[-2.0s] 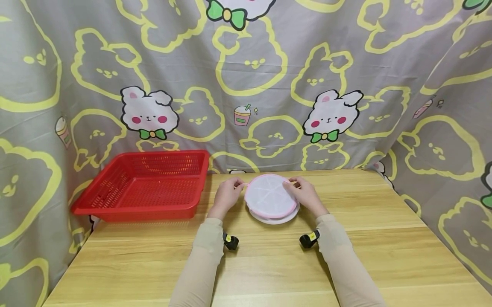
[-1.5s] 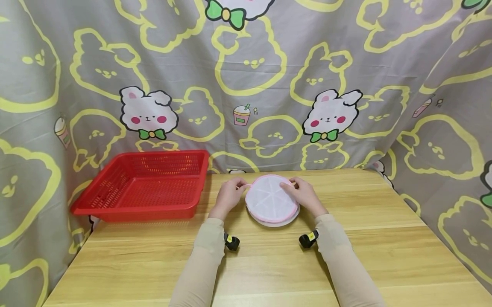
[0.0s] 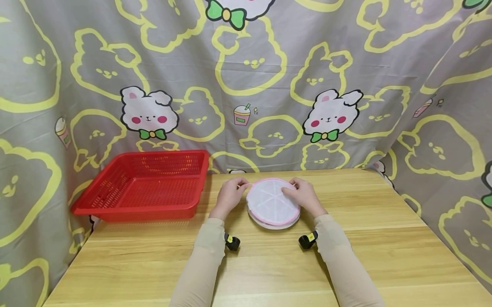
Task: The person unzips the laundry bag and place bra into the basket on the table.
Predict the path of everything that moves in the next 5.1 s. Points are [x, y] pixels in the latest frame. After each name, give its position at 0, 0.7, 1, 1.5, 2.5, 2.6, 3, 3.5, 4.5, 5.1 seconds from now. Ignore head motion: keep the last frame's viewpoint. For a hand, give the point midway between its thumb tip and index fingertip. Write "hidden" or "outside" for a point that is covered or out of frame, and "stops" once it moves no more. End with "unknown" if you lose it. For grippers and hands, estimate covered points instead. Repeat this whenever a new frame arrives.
white mesh laundry bag with pink trim: [273, 203] [274, 203] [274, 203] [275, 203] [279, 200] stops
right hand: [286, 189] [286, 190] [287, 190] [288, 189] [295, 186] [295, 186] [296, 185] stops

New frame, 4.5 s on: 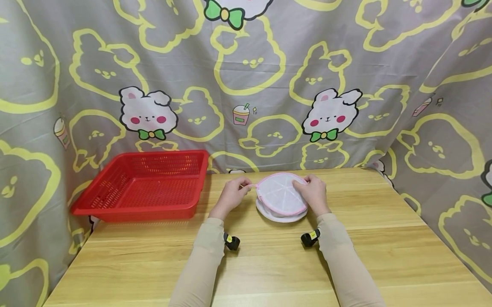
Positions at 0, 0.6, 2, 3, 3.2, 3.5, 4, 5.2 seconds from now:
left hand: [252, 187] [251, 188] [248, 185] [262, 176] [265, 176] [273, 181] [290, 201] [289, 208]
right hand: [299, 184] [298, 184] [309, 177] [323, 174] [319, 181] [312, 191] [309, 199] [304, 204]

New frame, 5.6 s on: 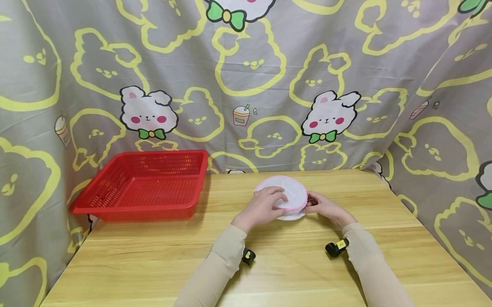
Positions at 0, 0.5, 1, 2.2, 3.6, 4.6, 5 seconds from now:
left hand: [288, 208] [286, 210] [286, 212] [284, 202] [269, 181] [243, 169] [234, 168]

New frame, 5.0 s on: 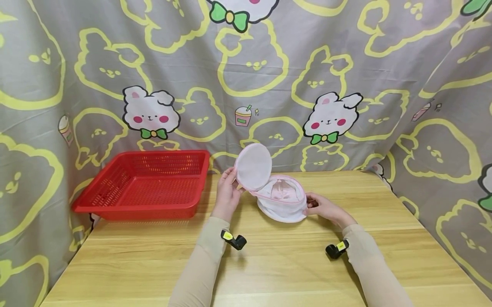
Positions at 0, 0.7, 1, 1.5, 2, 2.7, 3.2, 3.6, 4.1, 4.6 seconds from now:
left hand: [236, 169] [225, 172] [225, 175] [228, 181] [228, 188] [224, 185] [229, 179] [237, 177] [245, 174] [262, 179]

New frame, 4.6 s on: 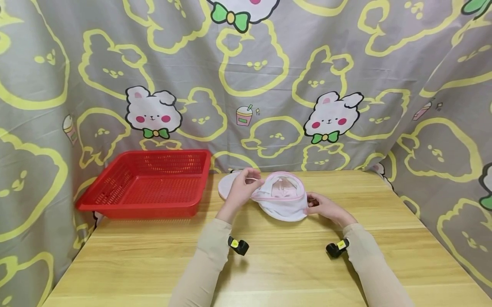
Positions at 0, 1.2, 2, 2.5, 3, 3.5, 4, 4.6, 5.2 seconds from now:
left hand: [262, 178] [282, 180] [284, 191] [287, 195] [282, 195] [281, 192] [278, 185] [280, 184] [276, 183]

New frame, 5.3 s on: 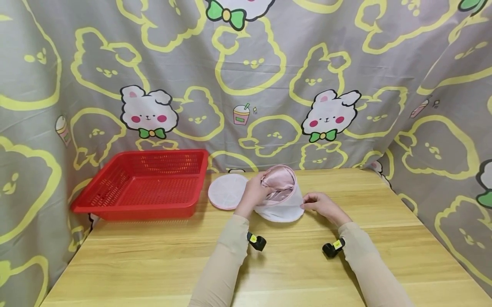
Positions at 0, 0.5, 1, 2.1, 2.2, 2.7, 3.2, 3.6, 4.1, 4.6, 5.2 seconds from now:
white mesh laundry bag with pink trim: [281, 204] [277, 203] [275, 202] [271, 199] stops
pink satin bra: [278, 182] [270, 178] [262, 170] [242, 161] [239, 160] [232, 157] [229, 154] [225, 151] [222, 145] [212, 137] [191, 130]
left hand: [272, 181] [263, 176] [255, 170] [235, 160] [232, 159] [224, 157] [220, 155] [217, 153] [212, 146] [203, 137] [179, 129]

